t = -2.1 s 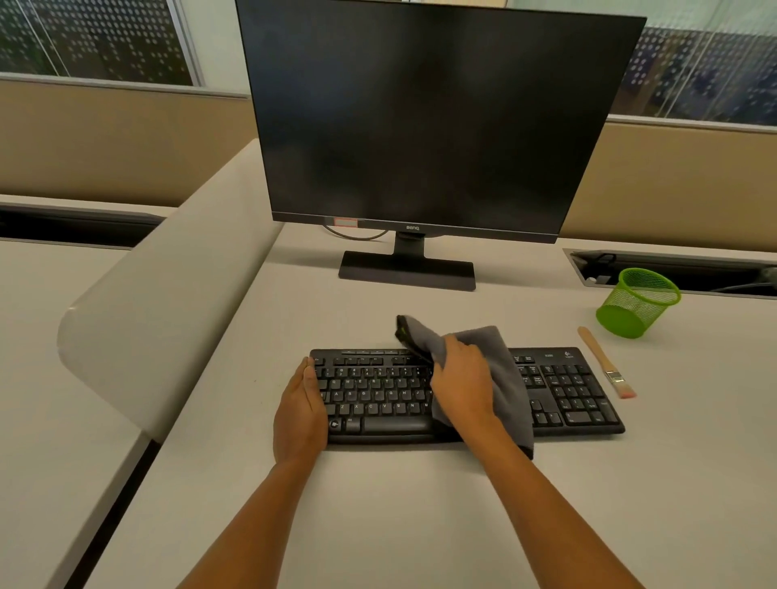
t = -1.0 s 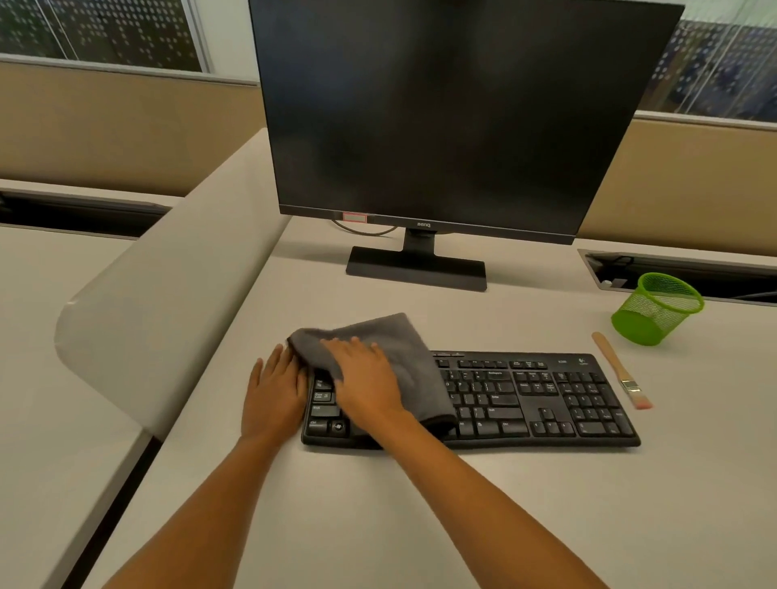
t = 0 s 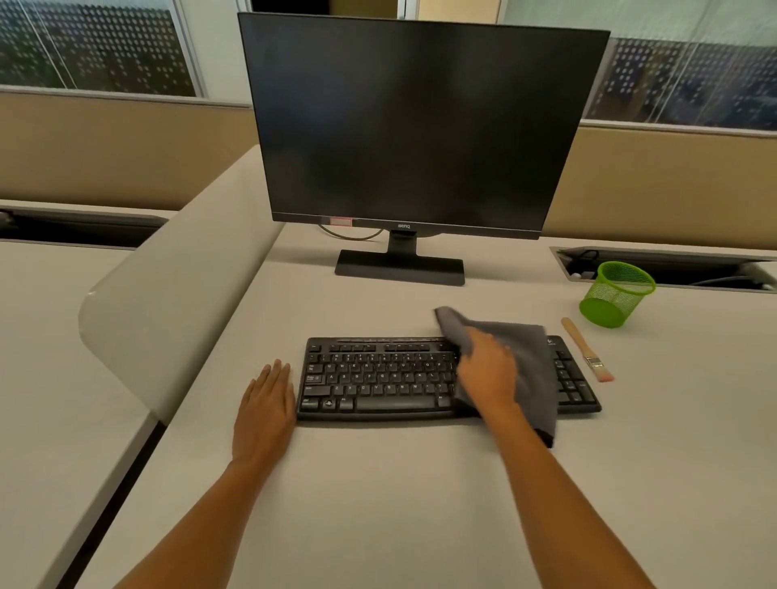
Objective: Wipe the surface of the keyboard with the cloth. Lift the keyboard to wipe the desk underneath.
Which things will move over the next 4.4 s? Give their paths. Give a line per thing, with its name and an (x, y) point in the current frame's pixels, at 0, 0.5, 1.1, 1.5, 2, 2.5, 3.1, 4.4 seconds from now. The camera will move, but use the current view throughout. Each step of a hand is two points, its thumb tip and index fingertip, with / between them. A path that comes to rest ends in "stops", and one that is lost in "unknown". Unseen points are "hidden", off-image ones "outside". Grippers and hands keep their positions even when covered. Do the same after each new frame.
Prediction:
grey cleaning cloth: (510, 370) (435, 409) (540, 406) (498, 369) (580, 369) (554, 397) (594, 350) (519, 393)
black keyboard: (443, 378) (443, 378) (443, 378) (443, 378) (443, 378) (443, 378) (435, 372) (407, 307)
left hand: (286, 385)/(284, 361) (329, 409)/(315, 381) (416, 400)/(395, 370) (431, 382)/(408, 366) (435, 379)/(409, 362) (481, 393)/(436, 340) (474, 418)/(481, 329) (444, 347)/(465, 265)
right hand: (473, 352)/(469, 330) (389, 415)/(381, 376) (492, 386)/(496, 355) (456, 360)/(450, 332) (547, 343)/(547, 336) (530, 365)/(527, 358) (610, 322)/(603, 316) (510, 409)/(501, 360)

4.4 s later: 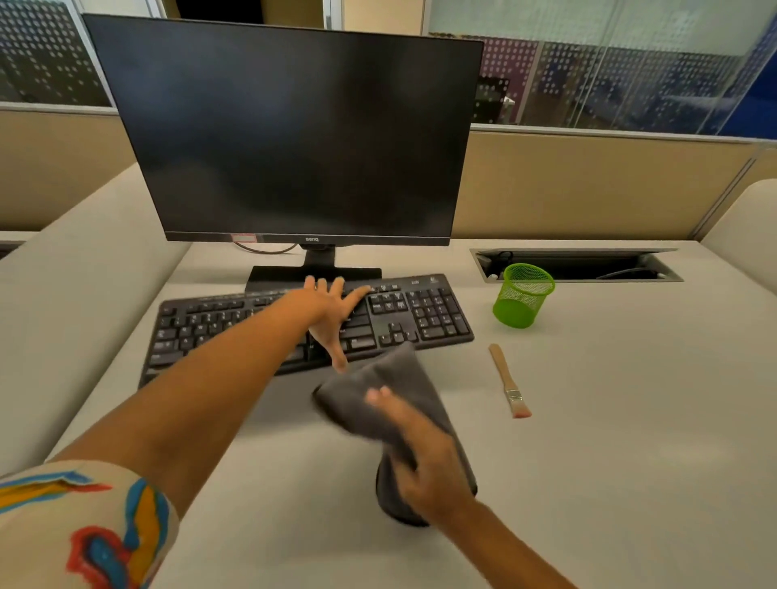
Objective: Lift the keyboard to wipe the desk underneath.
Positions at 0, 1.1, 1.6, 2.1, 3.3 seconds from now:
grey cleaning cloth: (398, 419) hidden hidden (289, 399) (281, 355)
black keyboard: (310, 328) hidden hidden (278, 285) (281, 274)

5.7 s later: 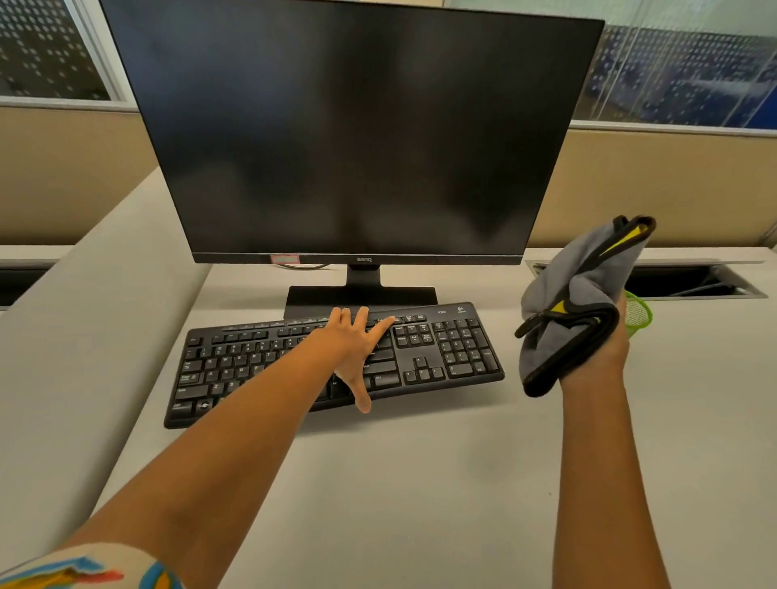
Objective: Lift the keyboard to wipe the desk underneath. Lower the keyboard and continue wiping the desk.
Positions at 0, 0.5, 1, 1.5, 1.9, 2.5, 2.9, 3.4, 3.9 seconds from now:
grey cleaning cloth: hidden hidden (544, 318) (497, 401) (459, 452) (513, 501) outside outside outside

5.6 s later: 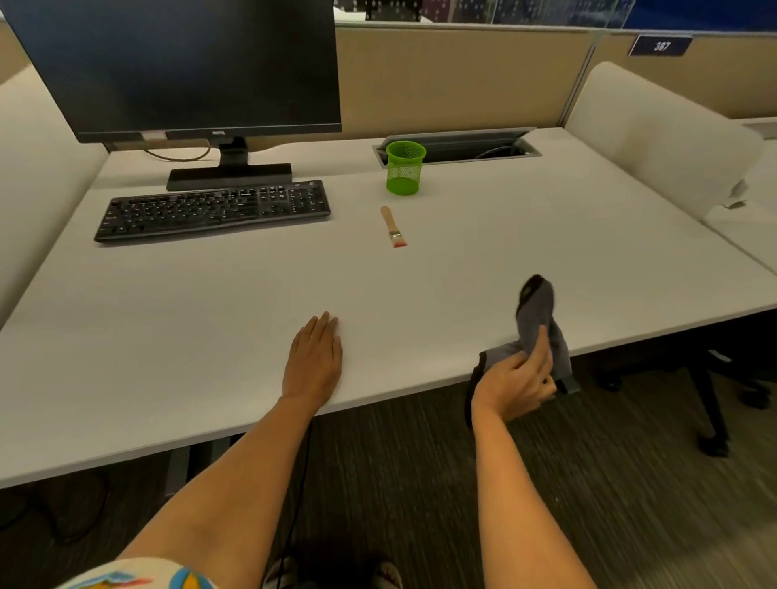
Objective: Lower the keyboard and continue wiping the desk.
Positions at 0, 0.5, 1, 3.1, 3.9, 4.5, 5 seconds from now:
grey cleaning cloth: (526, 352) (537, 344) (549, 336) (537, 282) (357, 186) (352, 231) (363, 212)

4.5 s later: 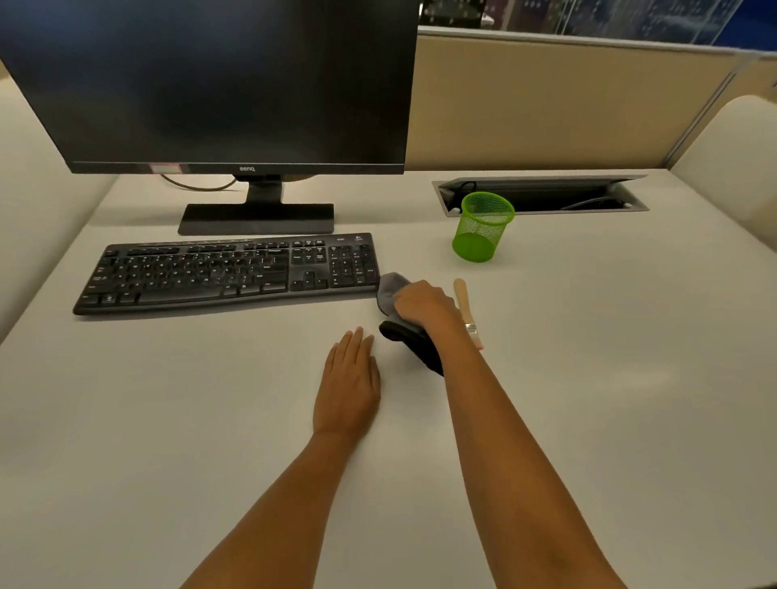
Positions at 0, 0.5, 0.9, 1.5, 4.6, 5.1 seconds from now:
grey cleaning cloth: (409, 322) (425, 294) (417, 359) (357, 360) (698, 581) (493, 432)
left hand: (370, 358)/(368, 333) (370, 358)/(367, 334) (364, 368)/(363, 340) (363, 415)/(351, 396) (354, 513)/(361, 475) (469, 410)/(460, 409)
right hand: (407, 296)/(414, 296) (415, 285)/(423, 268) (415, 337)/(412, 325) (340, 356)/(333, 328) outside/(729, 571) (604, 402)/(515, 379)

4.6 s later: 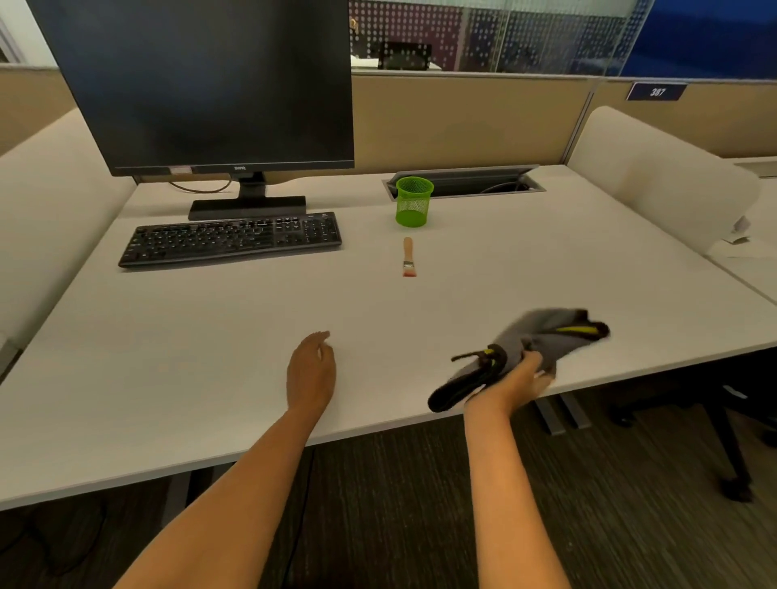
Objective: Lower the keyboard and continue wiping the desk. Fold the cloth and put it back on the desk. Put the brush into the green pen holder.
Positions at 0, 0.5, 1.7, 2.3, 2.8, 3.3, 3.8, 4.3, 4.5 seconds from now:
grey cleaning cloth: (522, 352) (403, 289) (384, 233) (443, 241) (455, 252) stops
small wooden-handled brush: (409, 257) (409, 257) (409, 257) (409, 257) (409, 257) (409, 257) (409, 257) (401, 255) (394, 251)
left hand: (321, 342)/(326, 330) (383, 265)/(386, 284) (351, 202)/(356, 210) (411, 227)/(402, 212) (426, 238)/(411, 221) (433, 243)/(419, 233) (404, 239)/(393, 231) (367, 253)/(354, 243) (360, 254)/(349, 244)
right hand: (520, 345)/(532, 337) (453, 249)/(414, 255) (413, 216)/(418, 218) (470, 221)/(471, 219) (481, 231)/(484, 228) (466, 234)/(466, 223) (427, 226)/(423, 232) (401, 248)/(406, 245) (394, 247)/(404, 249)

